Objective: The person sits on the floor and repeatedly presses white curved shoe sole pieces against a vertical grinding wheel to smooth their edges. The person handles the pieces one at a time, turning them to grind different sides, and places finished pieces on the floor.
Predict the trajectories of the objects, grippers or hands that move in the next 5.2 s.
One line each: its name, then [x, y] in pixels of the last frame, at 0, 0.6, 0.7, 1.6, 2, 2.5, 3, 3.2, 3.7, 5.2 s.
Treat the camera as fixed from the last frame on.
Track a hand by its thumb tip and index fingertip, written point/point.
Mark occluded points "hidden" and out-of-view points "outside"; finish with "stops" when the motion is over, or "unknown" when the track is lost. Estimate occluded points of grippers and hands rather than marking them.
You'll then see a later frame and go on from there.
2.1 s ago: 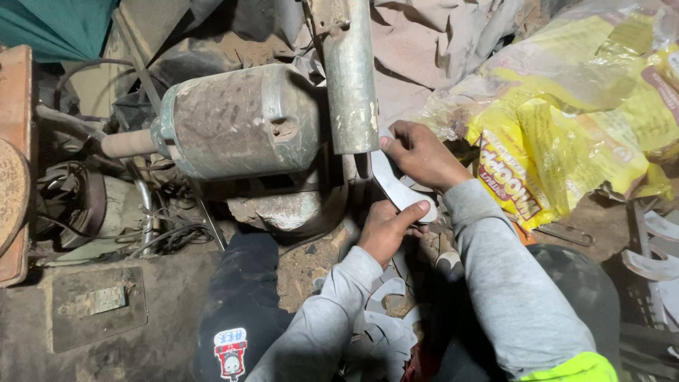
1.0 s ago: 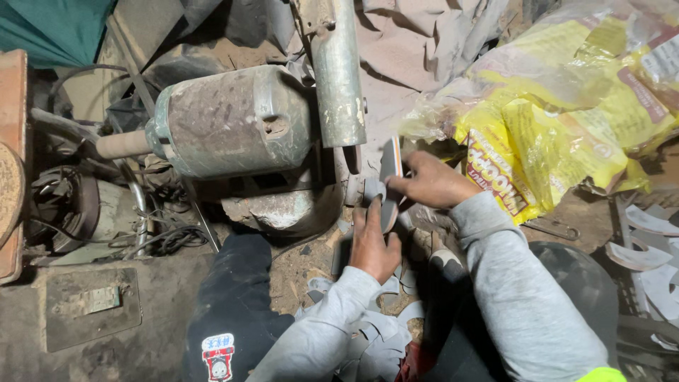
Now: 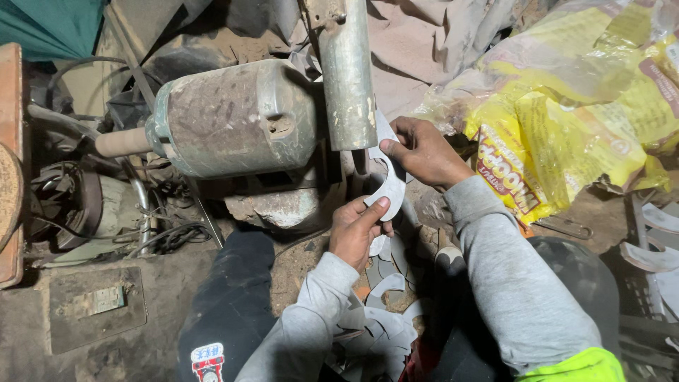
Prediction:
curved white and gray sole piece: [396, 172] [395, 179] [392, 175] [406, 194] [407, 184] [409, 183] [412, 180] [413, 182] [394, 165] [394, 167]
left hand: [385, 201]/[391, 205] [391, 219]/[397, 220] [388, 212]/[394, 218] [414, 228]/[414, 224] [446, 208]/[446, 223] [447, 208]/[444, 222] [439, 206]/[444, 209] [415, 216]/[424, 216] [386, 196]/[392, 193] [385, 197]/[392, 198]
right hand: [382, 146]/[387, 145] [390, 156]/[398, 159] [384, 152]/[392, 156] [395, 173]/[399, 171] [391, 159]/[392, 155] [390, 155]/[395, 156] [390, 147]/[394, 146] [387, 150]/[394, 152] [380, 128]/[387, 132] [383, 143]/[388, 148]

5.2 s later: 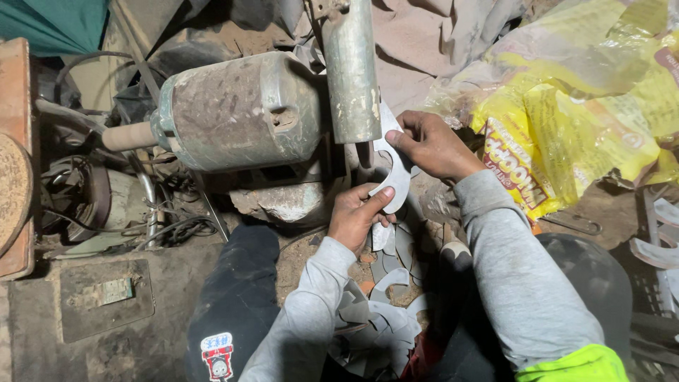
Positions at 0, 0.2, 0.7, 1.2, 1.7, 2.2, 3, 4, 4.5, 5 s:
curved white and gray sole piece: [399, 161] [399, 164] [430, 221] [432, 183] [413, 173] [415, 166] [414, 173] [396, 154] [392, 148] [388, 149]
left hand: [390, 192]/[397, 193] [391, 198]/[398, 199] [392, 217]/[393, 197] [444, 217]/[446, 201] [433, 188]/[436, 194] [439, 184]/[445, 185] [418, 212]/[389, 181] [463, 170]/[465, 153] [445, 174]/[451, 161] [410, 185]/[419, 185]
right hand: [388, 137]/[393, 142] [388, 140]/[393, 147] [401, 203]/[401, 197] [402, 149]/[402, 141] [384, 133]/[392, 133] [394, 132]/[394, 119] [413, 147]/[429, 152] [391, 141]/[405, 143] [392, 137]/[407, 138] [387, 134]/[399, 131]

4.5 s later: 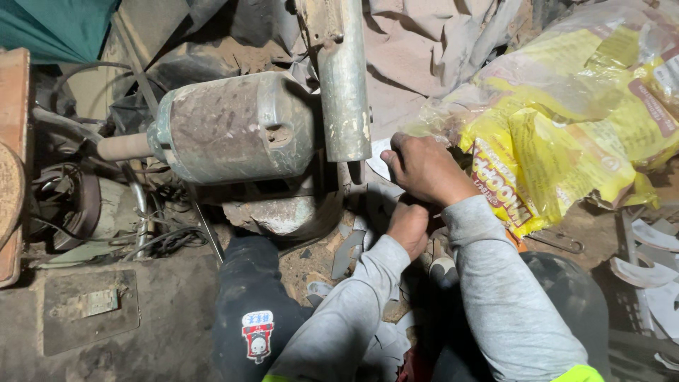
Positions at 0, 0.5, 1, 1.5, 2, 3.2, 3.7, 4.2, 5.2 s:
curved white and gray sole piece: [384, 164] [380, 166] [378, 155] [376, 161] [392, 189] [381, 169] [379, 161] [401, 189] [410, 219]
left hand: [435, 191]/[441, 179] [401, 201]/[410, 201] [392, 186]/[397, 189] [397, 194]/[406, 198] [459, 207]/[468, 220] [406, 197]/[412, 205] [398, 188]/[401, 197] [373, 218]/[369, 202] [370, 198]/[383, 222]
right hand: [384, 154]/[398, 155] [379, 151]/[391, 148] [377, 131]/[390, 134] [376, 145]/[390, 145] [391, 186]/[404, 182] [380, 156]/[387, 162] [376, 145]/[382, 152] [427, 178]/[435, 173] [405, 204]/[404, 188]

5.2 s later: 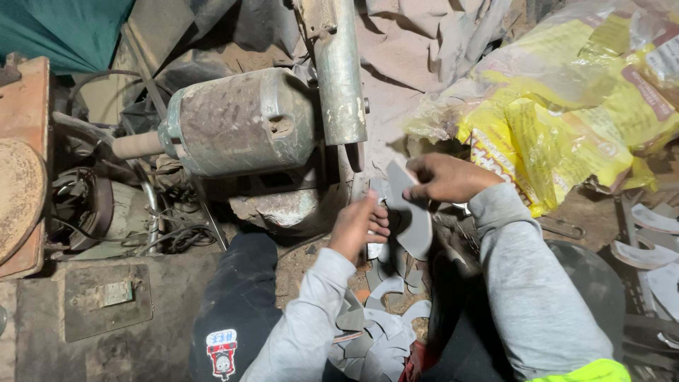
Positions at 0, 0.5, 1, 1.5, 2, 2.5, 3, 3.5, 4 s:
curved white and gray sole piece: [412, 210] [394, 185] [410, 206] [378, 160] [374, 161] [383, 161] [375, 159] [372, 164] [378, 158]
left hand: [372, 190]/[385, 214] [398, 223]/[381, 200] [388, 206]/[374, 195] [387, 192]/[382, 180] [381, 182]/[383, 186] [388, 198]/[375, 172] [383, 186]/[381, 178] [381, 185]/[380, 178] [384, 189]/[381, 173]
right hand: [406, 195]/[405, 181] [408, 159]/[414, 150] [406, 197]/[403, 174] [385, 168]/[383, 148] [378, 162]/[378, 140] [389, 170]/[390, 149] [383, 163]/[383, 142] [379, 160]/[380, 139] [385, 167]/[385, 147]

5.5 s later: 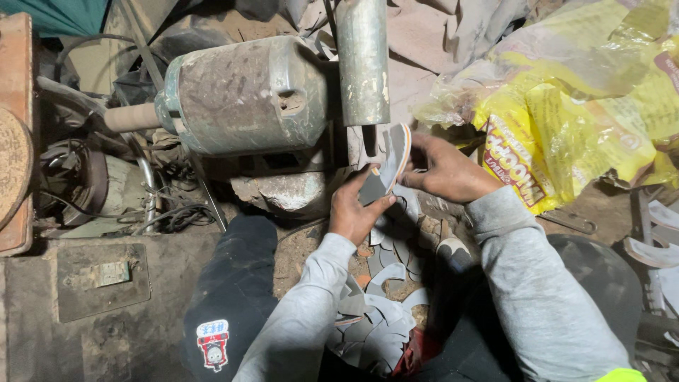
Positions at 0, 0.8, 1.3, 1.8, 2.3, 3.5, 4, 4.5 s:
curved white and gray sole piece: [392, 164] [381, 161] [386, 188] [382, 154] [389, 180] [381, 158] [394, 178] [395, 169]
left hand: [393, 201]/[375, 168] [393, 198]/[392, 171] [401, 220]/[383, 183] [394, 191]/[392, 164] [393, 214]/[375, 176] [395, 201]/[391, 166] [389, 211]/[374, 180] [401, 201]/[398, 184]
right hand: [399, 179]/[392, 149] [385, 169]/[389, 151] [393, 200]/[388, 169] [388, 161]/[390, 141] [398, 193]/[395, 165] [390, 169]/[390, 149] [409, 189]/[398, 152] [415, 155]/[428, 139]

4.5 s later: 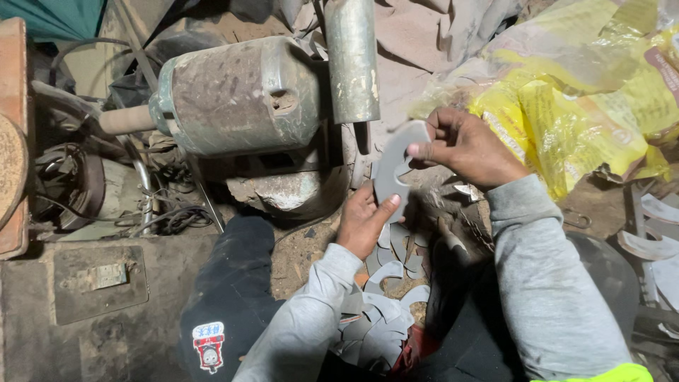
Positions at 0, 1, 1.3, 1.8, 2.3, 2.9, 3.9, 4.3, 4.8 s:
curved white and gray sole piece: [390, 168] [378, 155] [383, 152] [380, 150] [386, 147] [378, 164] [379, 165] [381, 184] [379, 165]
left hand: [396, 199]/[393, 182] [385, 181]/[389, 163] [392, 191]/[376, 162] [386, 182]/[387, 161] [392, 188]/[384, 160] [386, 196]/[384, 172] [386, 197]/[388, 174] [394, 221]/[379, 192] [386, 201]/[390, 180]
right hand: [409, 153]/[422, 137] [381, 148]/[386, 129] [387, 158]/[391, 134] [384, 147]/[388, 128] [391, 155]/[392, 130] [380, 165]/[384, 149] [381, 165]/[385, 149] [384, 190]/[386, 177] [382, 169]/[386, 150]

